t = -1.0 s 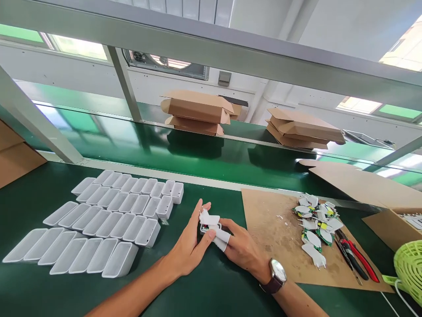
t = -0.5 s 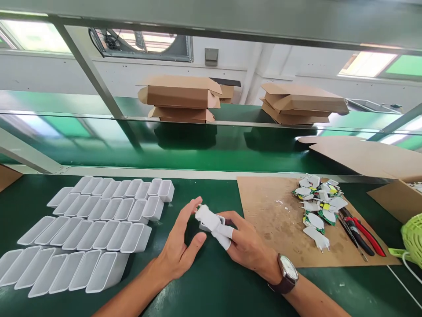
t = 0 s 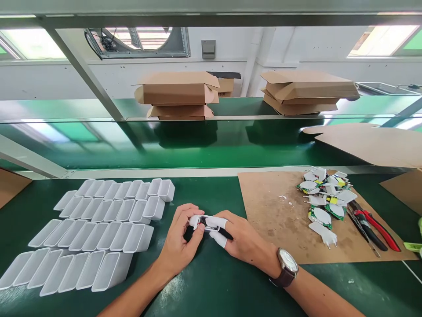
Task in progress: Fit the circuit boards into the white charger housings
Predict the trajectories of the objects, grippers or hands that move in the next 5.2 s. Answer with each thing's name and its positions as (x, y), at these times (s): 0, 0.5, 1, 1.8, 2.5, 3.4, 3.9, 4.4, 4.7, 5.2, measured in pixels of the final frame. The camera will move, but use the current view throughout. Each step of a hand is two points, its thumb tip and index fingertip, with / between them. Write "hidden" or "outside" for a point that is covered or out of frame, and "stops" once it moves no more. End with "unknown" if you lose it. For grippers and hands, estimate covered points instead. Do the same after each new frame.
white charger housing with board and plug fitted: (207, 223) (206, 223) (207, 221) (216, 213) (229, 180) stops
white charger housing: (154, 208) (154, 208) (154, 208) (154, 208) hidden (206, 217) (208, 218) (209, 219) (210, 219) (204, 215)
green circuit board with white plug: hidden hidden hidden hidden hidden (227, 217) (229, 214) (231, 211) (228, 210) (220, 213)
left hand: (198, 223)/(202, 214) (199, 221)/(195, 202) (199, 220)/(195, 202) (209, 230)/(201, 205) (175, 216)/(176, 200) (206, 230)/(206, 233) unknown
right hand: (215, 232)/(206, 223) (216, 231)/(210, 222) (217, 232)/(206, 227) (219, 214)/(216, 207) (263, 193)/(267, 193) (232, 216)/(228, 214) (235, 215)/(236, 210) (237, 219)/(231, 203) (239, 218)/(228, 205) (230, 220)/(223, 199)

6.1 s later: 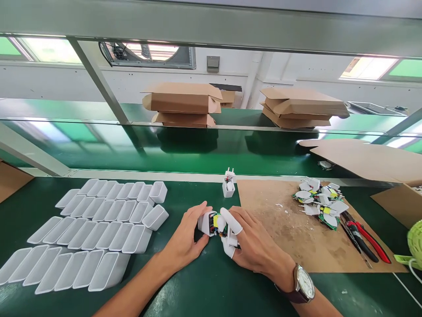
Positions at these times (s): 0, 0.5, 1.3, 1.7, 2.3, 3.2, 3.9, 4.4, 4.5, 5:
green circuit board with white plug: (218, 224) (219, 224) (219, 223) (219, 223) (221, 227) (207, 221) (209, 218) (208, 220) (208, 218) (210, 222)
left hand: (203, 230)/(207, 204) (204, 231)/(208, 205) (206, 230)/(209, 204) (207, 230)/(210, 205) (212, 235)/(212, 207) (207, 231)/(194, 197) (198, 217)/(201, 209) (200, 219)/(203, 210) stops
right hand: (237, 237)/(217, 222) (239, 237)/(223, 233) (239, 236)/(223, 231) (240, 236)/(224, 229) (231, 238)/(219, 223) (218, 233)/(209, 226) (219, 232)/(211, 225) (218, 233)/(210, 225) (216, 234)/(209, 223) (219, 232)/(216, 219)

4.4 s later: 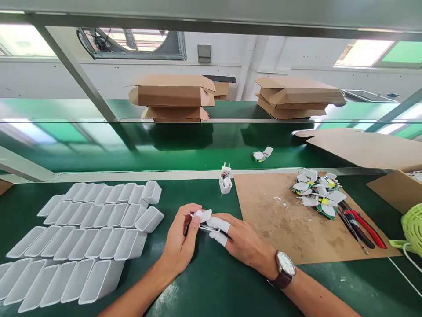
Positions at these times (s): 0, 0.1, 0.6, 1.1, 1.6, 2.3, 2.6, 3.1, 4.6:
green circuit board with white plug: (205, 218) (205, 216) (207, 220) (209, 220) (207, 220) (202, 219) (202, 217) (203, 221) (200, 208)
green circuit board with white plug: (260, 156) (260, 156) (260, 156) (267, 183) (270, 197) (274, 197) stops
left hand: (196, 217)/(199, 208) (195, 217)/(198, 212) (195, 216)/(198, 211) (195, 215)/(198, 202) (195, 216)/(198, 201) (194, 217)/(197, 203) (194, 218)/(196, 206) (192, 221)/(196, 212) (211, 232)/(195, 206)
right hand: (216, 231)/(207, 223) (215, 232)/(206, 222) (217, 231)/(214, 217) unknown

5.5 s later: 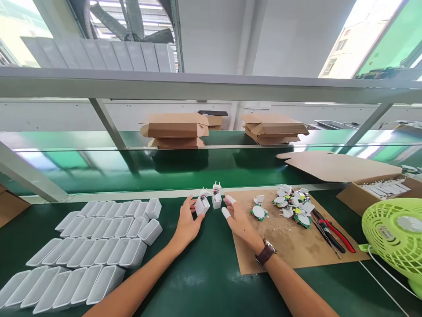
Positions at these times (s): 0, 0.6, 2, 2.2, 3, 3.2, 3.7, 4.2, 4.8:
white charger housing: (202, 206) (210, 202) stops
green circuit board with white plug: (258, 211) hidden (202, 274) (229, 241) (217, 229) (216, 221) (196, 224) (199, 228) (201, 227)
white charger housing: (150, 232) (157, 228) (190, 227) (192, 227) (196, 231) (197, 230) (193, 230) stops
left hand: (201, 213)/(193, 197) (169, 223)/(163, 221) (191, 228)/(191, 222) (193, 229)/(192, 223) (198, 242)/(192, 211) (200, 241)/(193, 210) (196, 238)/(187, 210) (195, 237)/(189, 209) (197, 238)/(191, 210)
right hand: (224, 208)/(222, 196) (249, 206)/(248, 201) (206, 292)/(196, 284) (219, 242)/(214, 237) (226, 234)/(216, 220) (226, 228)/(217, 214) (209, 232)/(197, 218) (212, 236)/(200, 220) (213, 234)/(201, 218)

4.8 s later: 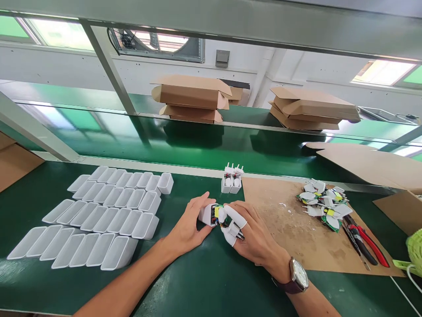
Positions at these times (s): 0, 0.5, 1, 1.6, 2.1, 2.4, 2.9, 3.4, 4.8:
green circuit board with white plug: (220, 215) (220, 215) (219, 220) (215, 211) (215, 215) (212, 212) (212, 214) (218, 210) (220, 175)
white charger housing: (208, 215) (208, 215) (213, 219) (218, 217) (221, 219) (218, 216) (218, 217) (219, 224) (218, 183)
left hand: (212, 221)/(209, 193) (212, 222)/(209, 194) (212, 228)/(212, 196) (211, 223)/(202, 190) (209, 214)/(206, 192) (206, 209)/(206, 199) (207, 210)/(209, 204) (222, 230)/(214, 205) (167, 183)/(160, 186)
right hand: (232, 223)/(223, 206) (233, 224)/(223, 205) (221, 235)/(222, 207) (227, 221)/(218, 218) (223, 223)/(216, 219) (220, 223)/(215, 212) (221, 225)/(213, 218) (221, 216)/(211, 220) (213, 237)/(212, 230)

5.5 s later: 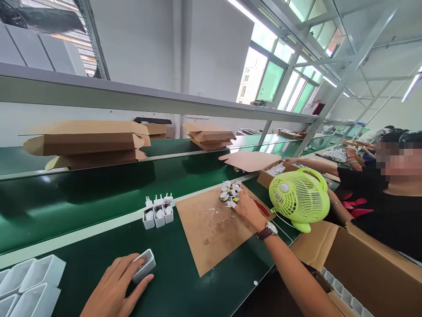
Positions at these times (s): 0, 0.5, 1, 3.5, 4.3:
green circuit board with white plug: hidden (235, 200) (230, 220) stops
green circuit board with white plug: hidden hidden (229, 172) (197, 181) (232, 179)
left hand: (147, 279)/(146, 261) (145, 279)/(145, 262) (145, 279)/(145, 263) (148, 281)/(150, 249) (224, 289)/(224, 266)
right hand: (239, 202)/(235, 198) (238, 198)/(236, 192) (235, 206)/(231, 206) (197, 182)/(199, 178) (228, 183)/(230, 181)

